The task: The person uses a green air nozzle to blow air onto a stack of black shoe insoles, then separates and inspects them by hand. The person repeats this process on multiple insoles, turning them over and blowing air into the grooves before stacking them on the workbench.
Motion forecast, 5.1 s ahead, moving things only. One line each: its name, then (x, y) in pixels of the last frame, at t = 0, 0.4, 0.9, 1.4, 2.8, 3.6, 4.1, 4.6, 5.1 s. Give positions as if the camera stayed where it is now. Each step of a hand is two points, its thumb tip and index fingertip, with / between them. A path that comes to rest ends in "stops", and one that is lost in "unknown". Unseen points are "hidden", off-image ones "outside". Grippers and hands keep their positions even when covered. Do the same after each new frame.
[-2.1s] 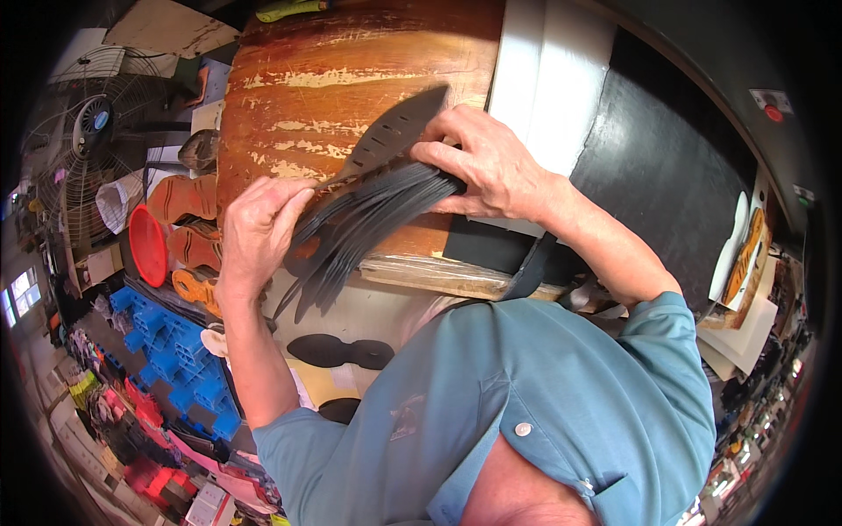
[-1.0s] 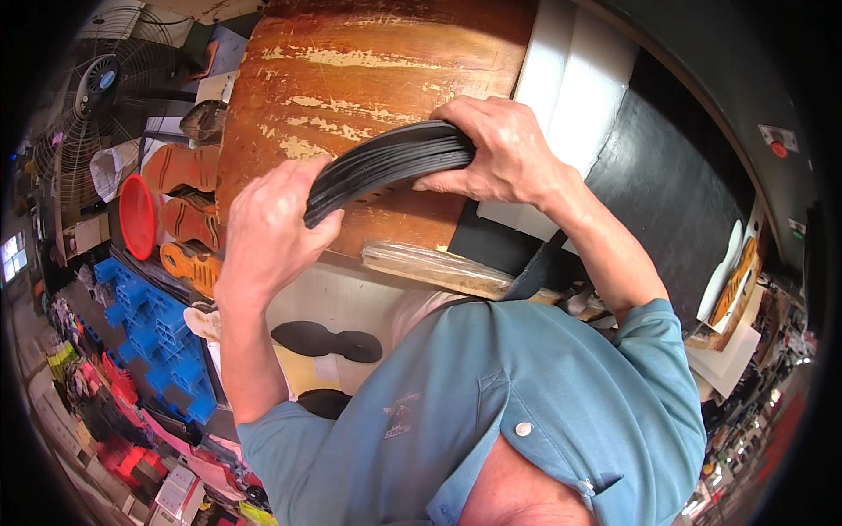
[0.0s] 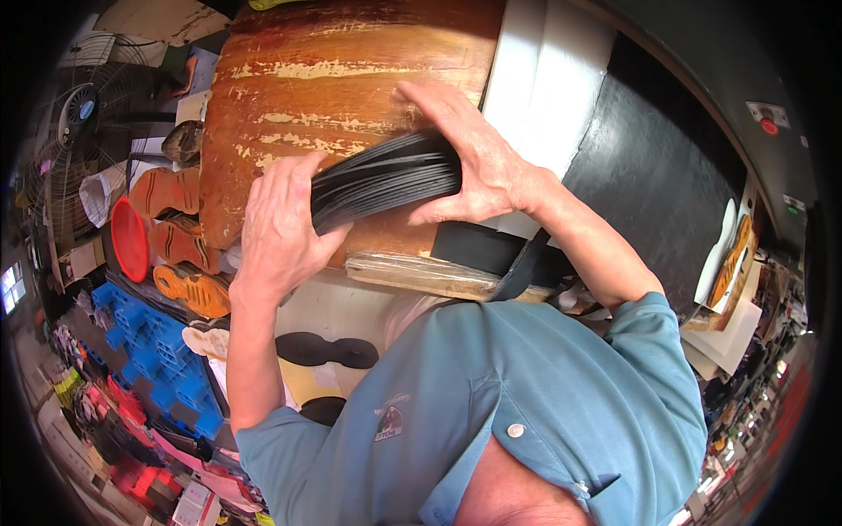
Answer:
stack of black insoles: (368, 184) (357, 188) (328, 192) (333, 164) (334, 167) (341, 162) (337, 164) (331, 163) (337, 202)
single black insole: hidden hidden hidden hidden (284, 149) (336, 15) (363, 288) (365, 209) (366, 236)
left hand: (335, 222)/(321, 148) (357, 211)/(352, 137) (333, 226)/(300, 147) (314, 231)/(290, 145) (319, 221)/(299, 179) (326, 212)/(306, 172) (314, 198)/(297, 143) (318, 214)/(285, 128) (334, 230)/(306, 175)
right hand: (411, 221)/(399, 84) (397, 229)/(379, 106) (374, 194)/(355, 168) (383, 115)/(381, 113) (350, 103)/(370, 91) outside (394, 211)/(395, 196) (364, 172)/(325, 92) (406, 200)/(380, 137)

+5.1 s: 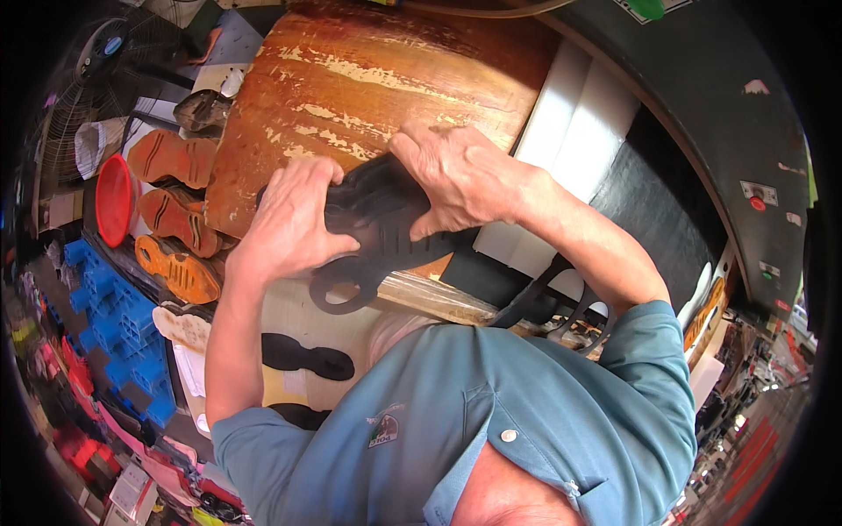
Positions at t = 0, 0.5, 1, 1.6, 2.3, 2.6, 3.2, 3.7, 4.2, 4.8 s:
stack of black insoles: (362, 210) (355, 186) (380, 192) (351, 156) (332, 152) (337, 165) (368, 170) (376, 184) (373, 172) (380, 179)
left hand: (349, 238)/(336, 177) (329, 228)/(320, 155) (353, 229)/(339, 148) (310, 201)/(299, 139) (292, 271)/(290, 255) (302, 212)/(294, 180) (328, 216)/(321, 158) (360, 210)/(352, 146) (377, 202)/(352, 158) (380, 208)/(350, 161)
right hand: (427, 223)/(420, 157) (409, 206)/(389, 132) (419, 216)/(458, 87) (406, 182)/(397, 103) (407, 212)/(403, 117) (408, 210)/(397, 136) (406, 219)/(432, 91) (411, 229)/(423, 89) (418, 201)/(410, 143) (394, 202)/(398, 135)

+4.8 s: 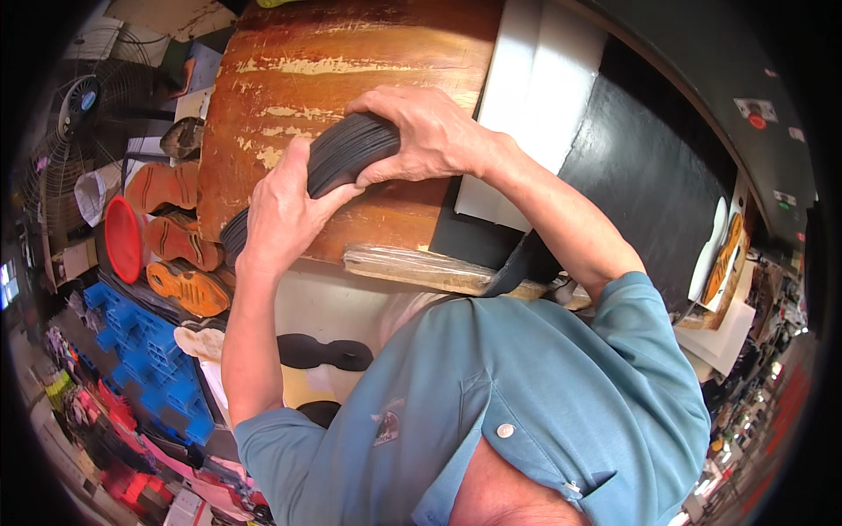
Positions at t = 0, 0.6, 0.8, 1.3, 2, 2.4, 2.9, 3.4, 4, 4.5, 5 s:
stack of black insoles: (335, 158) (417, 217) (435, 219) (428, 199) (415, 185) (440, 183) (442, 191) (420, 205) (438, 217) (420, 198) (410, 192)
green air nozzle: (274, 3) (274, 3) (274, 3) (274, 3) (274, 3) (274, 3) outside (275, 77) (602, 233) (610, 211) (588, 218)
left hand: (353, 189)/(316, 150) (411, 223)/(389, 186) (420, 223)/(399, 182) (414, 229)/(379, 183) (379, 171)/(361, 143) (437, 202)/(406, 136) (437, 205)/(405, 139) (200, 130)/(282, 86) (394, 198)/(393, 148) (388, 187)/(374, 139) (369, 189)/(357, 140)
right hand: (364, 179)/(354, 114) (436, 160)/(426, 86) (441, 156)/(432, 85) (441, 140)/(433, 75) (428, 189)/(433, 143) (450, 216)/(448, 181) (373, 16)/(378, 1) (463, 144)/(471, 126) (606, 242)/(605, 222) (623, 223)/(627, 213) (608, 230)/(609, 220)

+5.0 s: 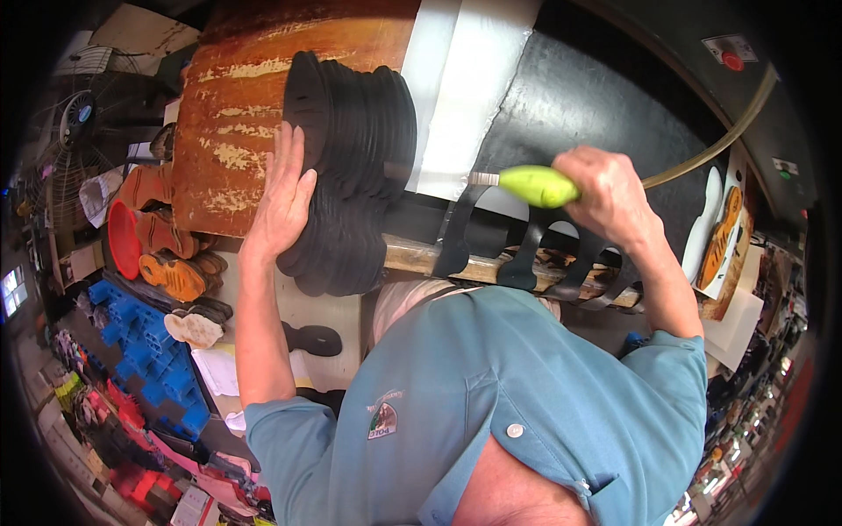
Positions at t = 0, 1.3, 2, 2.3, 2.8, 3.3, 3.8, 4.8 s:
stack of black insoles: (347, 174) (328, 172) (318, 171) (309, 168) (309, 170) (310, 169) (309, 167) (302, 168)
green air nozzle: (537, 185) (509, 242) (420, 174) (423, 134) (415, 179) (471, 223) (537, 217) (417, 214)
left hand: (310, 173)/(298, 130) (273, 176)/(262, 140) (242, 169)/(233, 138) (229, 166)/(218, 136) (225, 163)/(213, 134) (242, 167)/(218, 134) (251, 172)/(224, 136) (224, 172)/(225, 141)
right hand: (562, 198)/(560, 185) (542, 224)/(540, 212) (457, 174)/(457, 159) (457, 147)/(458, 135) (451, 170)/(450, 156) (516, 214)/(513, 204) (575, 213)/(577, 204) (458, 217)/(456, 206)

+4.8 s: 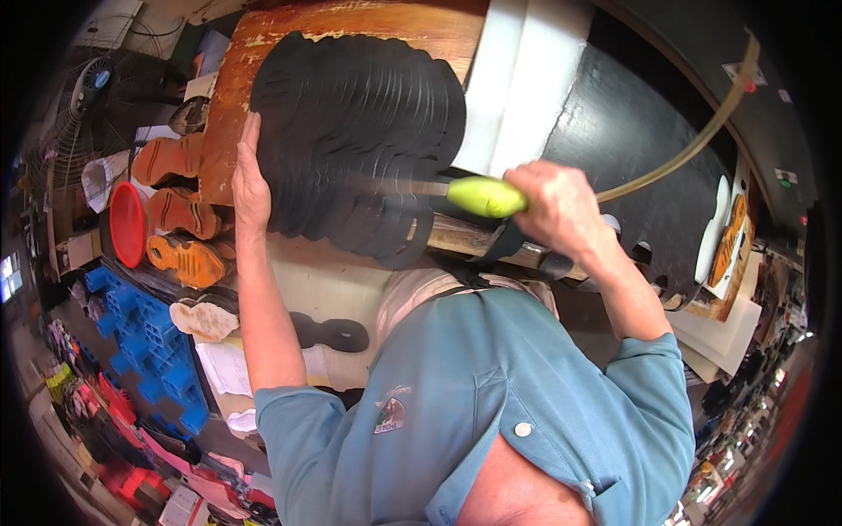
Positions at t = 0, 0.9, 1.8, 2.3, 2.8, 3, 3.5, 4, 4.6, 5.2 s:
stack of black insoles: (353, 147) (349, 137) (352, 133) (340, 122) (324, 131) (324, 153) (286, 121) (314, 148) (403, 139) (419, 132)
green air nozzle: (487, 197) (472, 67) outside outside outside outside outside outside hidden hidden
left hand: (267, 142)/(267, 112) (271, 146)/(259, 116) (303, 159)/(270, 121) (312, 171)/(290, 126) (269, 145)/(281, 133) (299, 130)/(330, 126) (313, 164)/(287, 119) (336, 167)/(337, 105) (418, 178)/(369, 124) (418, 215)/(375, 138)
right hand: (517, 205)/(518, 194) (473, 83)/(488, 75) (468, 192)/(481, 163) (350, 149)/(378, 138) (326, 146)/(338, 127) (329, 165)/(334, 144) (396, 159)/(433, 86) (371, 155)/(347, 100) (403, 213)/(423, 172) (443, 221)/(470, 222)

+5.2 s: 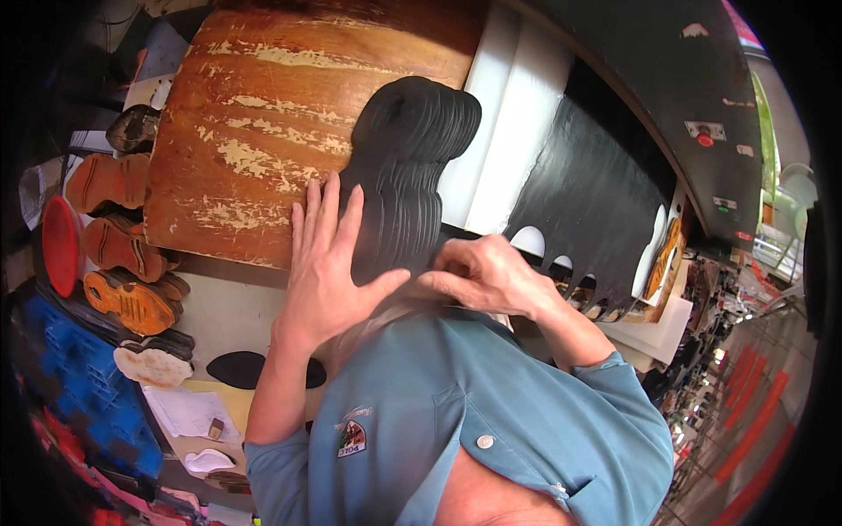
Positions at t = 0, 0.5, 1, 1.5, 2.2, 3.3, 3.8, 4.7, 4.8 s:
stack of black insoles: (401, 181) (390, 185) (379, 187) (382, 190) (371, 183) (363, 171) (357, 165) (334, 160) (332, 158)
green air nozzle: hidden hidden (271, 202) (551, 254) (507, 248) (547, 239) (558, 218) (534, 246) (514, 256)
left hand: (393, 264)/(352, 183) (384, 231)/(345, 168) (187, 161)/(243, 121) (323, 229)/(304, 182) (308, 207)/(289, 159) (358, 227)/(317, 148) (355, 228)/(307, 141) (280, 183)/(249, 134) (261, 174)/(240, 131)
right hand: (422, 273)/(443, 269) (337, 22)/(345, 8) (454, 246)/(444, 215) (544, 249)/(543, 236) (523, 235)/(527, 230) (549, 233)/(557, 229) (558, 219)/(567, 216) (539, 245)/(544, 241) (522, 250)/(525, 244)

